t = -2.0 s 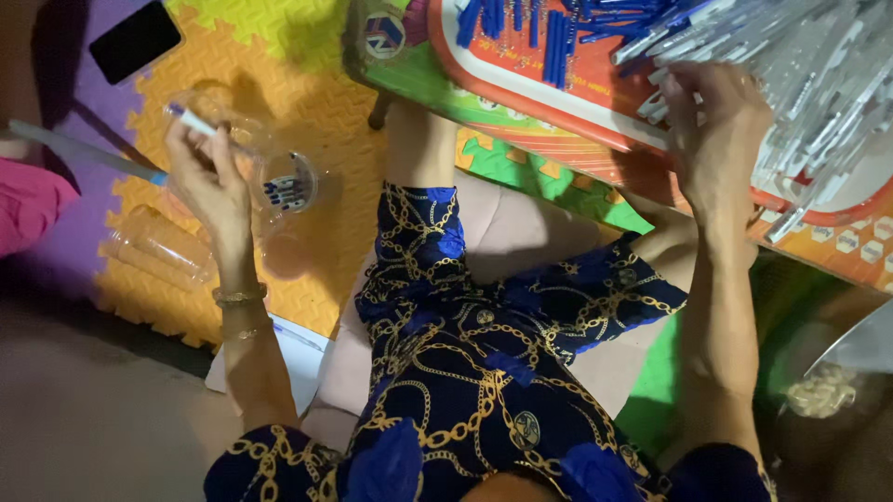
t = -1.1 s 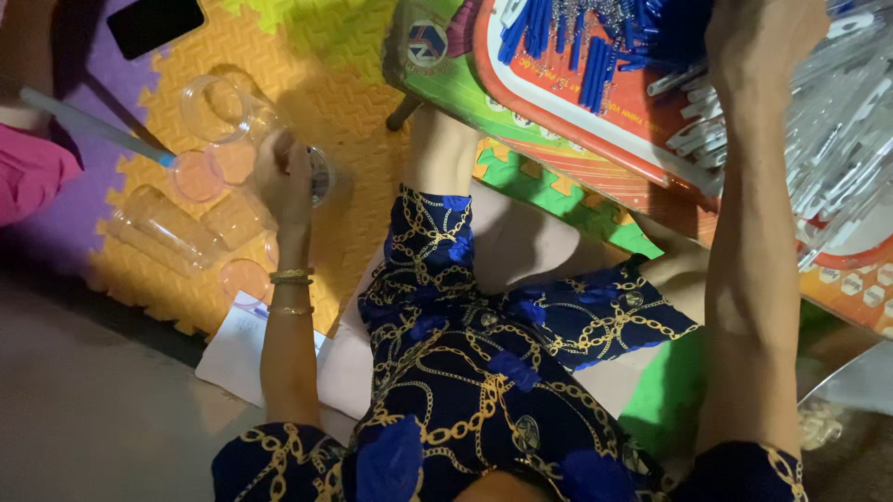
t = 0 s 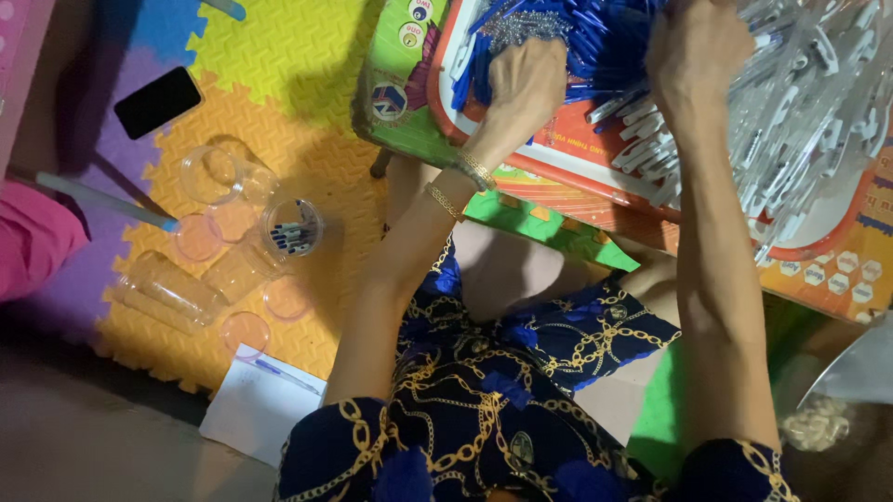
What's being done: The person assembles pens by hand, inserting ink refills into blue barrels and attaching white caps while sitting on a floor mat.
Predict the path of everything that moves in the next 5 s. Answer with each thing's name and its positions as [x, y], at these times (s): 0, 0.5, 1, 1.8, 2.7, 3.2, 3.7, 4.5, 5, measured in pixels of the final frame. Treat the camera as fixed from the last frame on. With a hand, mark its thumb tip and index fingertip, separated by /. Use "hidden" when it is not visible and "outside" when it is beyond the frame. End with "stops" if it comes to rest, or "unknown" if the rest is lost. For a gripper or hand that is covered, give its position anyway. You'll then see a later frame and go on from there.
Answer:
thin blue ink refill: hidden [638, 101] [632, 101] [580, 80] hidden hidden [592, 47] [587, 56] [573, 70]
clear pen barrel with white clip: hidden hidden hidden hidden hidden [750, 51] [592, 139] [576, 160] [576, 157]
left hand: [544, 61]/[546, 71] [563, 78]/[560, 78] [569, 88]/[568, 83] [561, 101]/[559, 96] [542, 77]/[532, 71] [551, 90]/[545, 83] [588, 128]/[590, 108] [577, 134]/[568, 119] [577, 136]/[565, 122]
right hand: [666, 10]/[672, 11] [690, 111]/[684, 116] [688, 108]/[686, 110] [636, 77]/[650, 37] [626, 111]/[621, 90] [727, 68]/[722, 54] [582, 150]/[585, 139] [570, 167]/[570, 151] [572, 167]/[570, 150]

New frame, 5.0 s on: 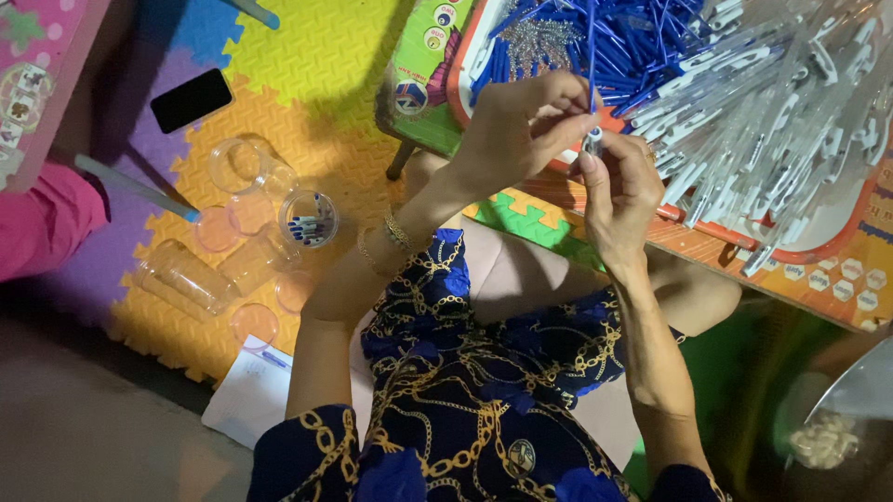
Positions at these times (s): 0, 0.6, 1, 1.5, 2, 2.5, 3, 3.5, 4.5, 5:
thin blue ink refill: [592, 59] [602, 104] hidden hidden hidden hidden hidden hidden hidden hidden
clear pen barrel with white clip: [592, 144] [594, 141] [554, 136] [496, 123] [498, 130] [520, 122] [542, 141] [549, 149] [576, 151] [583, 162]
blue plastic pen plunger tube: hidden hidden hidden hidden [545, 102] [566, 87] [579, 106] [602, 109] [598, 136] [627, 129]
left hand: [594, 120]/[583, 106] [591, 127]/[601, 89] [555, 139]/[564, 116] [499, 131]/[510, 101] [503, 136]/[512, 112] [528, 135]/[537, 104] [554, 150]/[557, 114] [560, 162]/[569, 124] [575, 158]/[593, 137] [585, 158]/[606, 141]
right hand: [588, 152]/[586, 138] [594, 148]/[596, 128] [561, 142]/[570, 129] [530, 136]/[545, 111] [547, 118]/[549, 91] [591, 55]/[616, 22] [583, 97]/[605, 74] [609, 99]/[614, 80] [598, 141]/[591, 136] [641, 112]/[639, 111]

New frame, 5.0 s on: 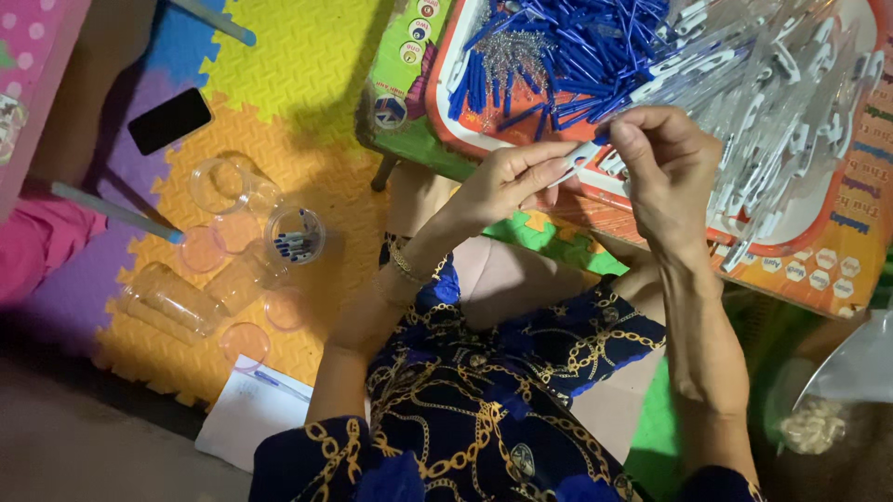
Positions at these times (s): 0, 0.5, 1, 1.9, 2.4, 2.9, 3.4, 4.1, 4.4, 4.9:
clear pen barrel with white clip: [562, 170] [556, 169] [563, 162] [561, 165] [571, 152] [556, 165] [545, 173] [555, 174] stops
blue plastic pen plunger tube: [603, 137] [615, 110] [625, 107] [607, 113] [618, 112] [625, 100] [592, 134] [627, 131] [630, 137] [638, 150]
left hand: [564, 166]/[584, 148] [572, 156]/[594, 131] [581, 144]/[602, 129] [598, 161]/[607, 130] [577, 146]/[604, 135] [572, 135]/[608, 139] [566, 152]/[586, 166] [567, 161]/[586, 180] [563, 177]/[582, 181] [564, 180]/[590, 154]
right hand: [615, 120]/[614, 119] [630, 103]/[626, 107] [638, 93]/[639, 108] [613, 102]/[615, 102] [617, 99]/[626, 99] [644, 97]/[637, 83] [609, 132]/[603, 148] [660, 103]/[651, 114] [679, 106]/[674, 117] [690, 122]/[682, 129]

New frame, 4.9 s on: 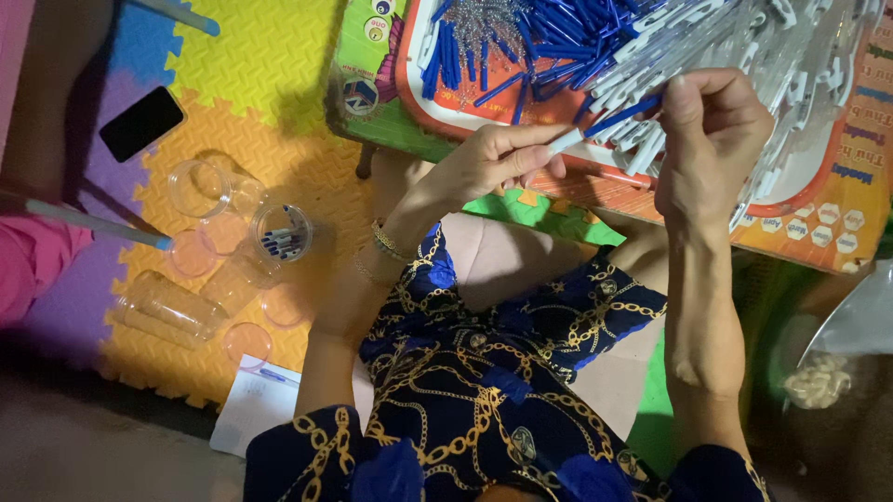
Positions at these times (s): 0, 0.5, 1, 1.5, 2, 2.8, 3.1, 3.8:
clear pen barrel with white clip: [544, 152] [543, 164] [537, 167] [537, 169] [540, 165] [536, 148] [538, 158] [530, 159]
blue plastic pen plunger tube: [624, 116] [609, 133] [598, 138] [583, 146] [588, 138] [573, 123] [579, 131] [568, 126]
left hand: [547, 155]/[574, 124] [545, 167]/[573, 137] [541, 169]/[571, 142] [539, 174]/[565, 144] [543, 158]/[567, 149] [542, 146]/[568, 146] [545, 156]/[573, 135] [544, 145]/[568, 129]
right hand: [678, 81]/[670, 89] [643, 114]/[640, 106] [628, 119]/[624, 113] [598, 136]/[609, 123] [582, 138]/[568, 148] [577, 130]/[576, 119] [584, 114]/[597, 111] [581, 126]/[575, 120]

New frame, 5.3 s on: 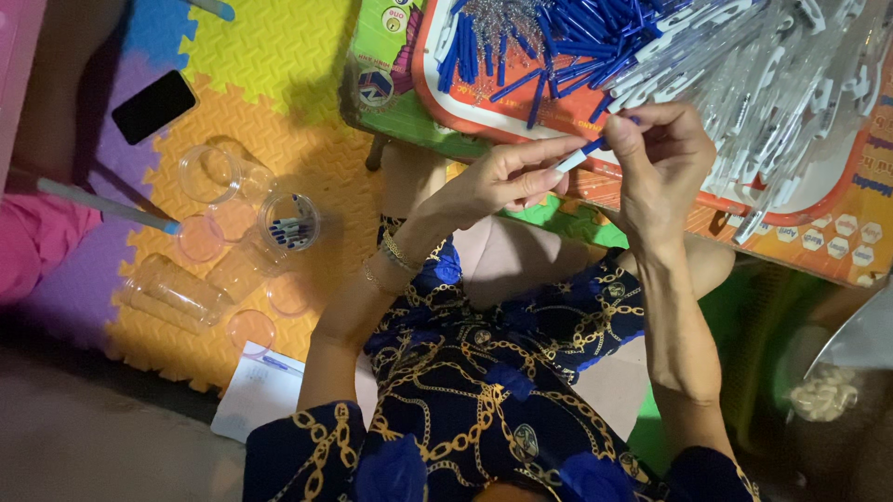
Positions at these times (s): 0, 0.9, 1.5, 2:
clear pen barrel with white clip: [553, 172] [539, 173] [530, 180] [526, 184]
left hand: [554, 173]/[580, 142] [543, 171]/[570, 150] [532, 179]/[554, 178] [530, 179]/[563, 153]
right hand: [608, 118]/[624, 112] [599, 132]/[597, 133] [640, 115]/[636, 131] [620, 116]/[622, 131]

